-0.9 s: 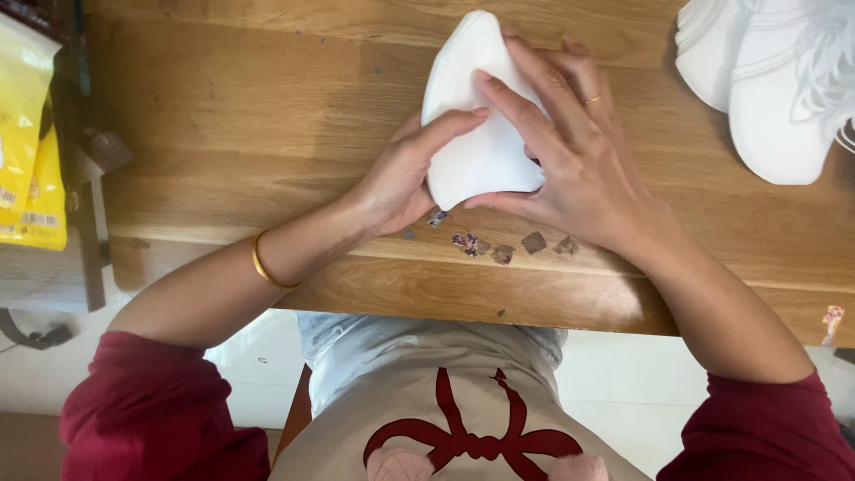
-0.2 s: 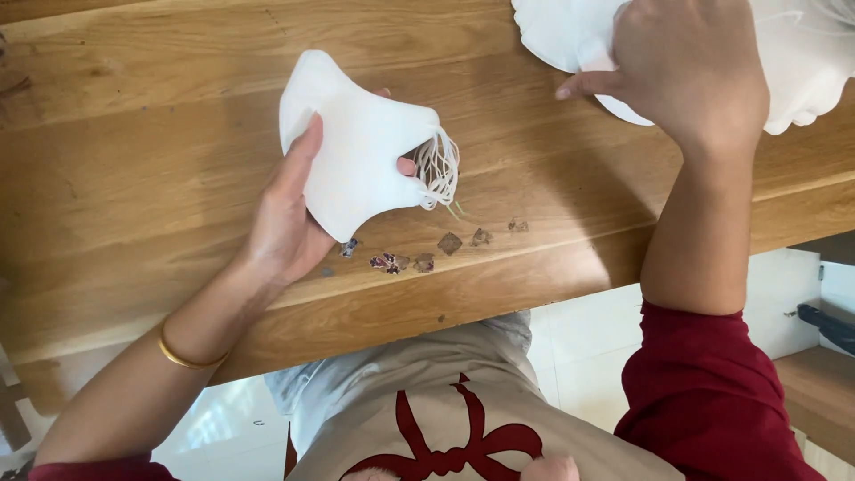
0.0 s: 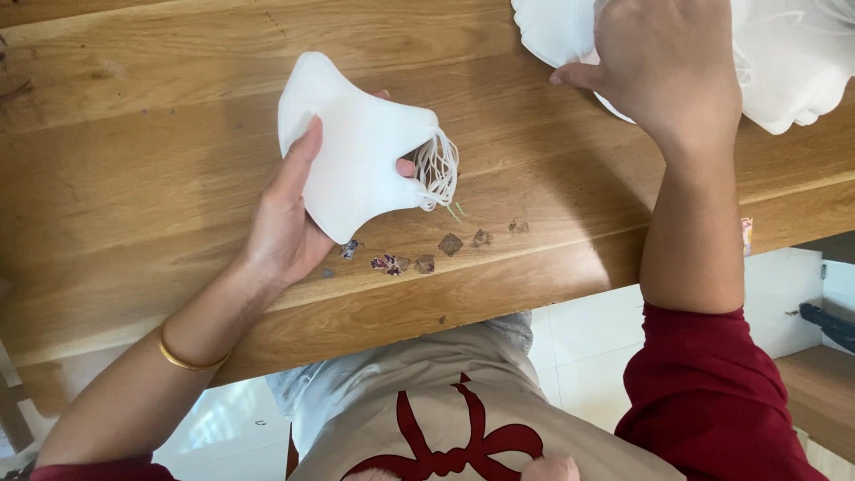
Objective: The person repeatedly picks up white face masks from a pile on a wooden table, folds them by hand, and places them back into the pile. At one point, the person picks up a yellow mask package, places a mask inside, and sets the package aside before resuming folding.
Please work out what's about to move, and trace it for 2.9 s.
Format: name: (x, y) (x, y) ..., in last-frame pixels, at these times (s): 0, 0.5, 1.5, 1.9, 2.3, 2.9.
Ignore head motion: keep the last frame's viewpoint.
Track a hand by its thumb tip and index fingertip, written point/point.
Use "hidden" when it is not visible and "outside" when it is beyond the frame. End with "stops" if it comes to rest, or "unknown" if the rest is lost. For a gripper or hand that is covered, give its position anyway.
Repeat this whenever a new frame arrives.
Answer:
single white face mask: hidden (548, 7) outside outside (503, 72) (348, 134)
left hand: (318, 119)/(380, 97) (319, 125)/(382, 101) (313, 123)/(381, 101) (297, 121)/(378, 94) (259, 112)/(385, 96) (265, 123)/(374, 107)
right hand: (561, 77)/(634, 57) (532, 56)/(566, 22) outside/(756, 4) outside (514, 96)/(492, 123) (337, 224)/(333, 223)

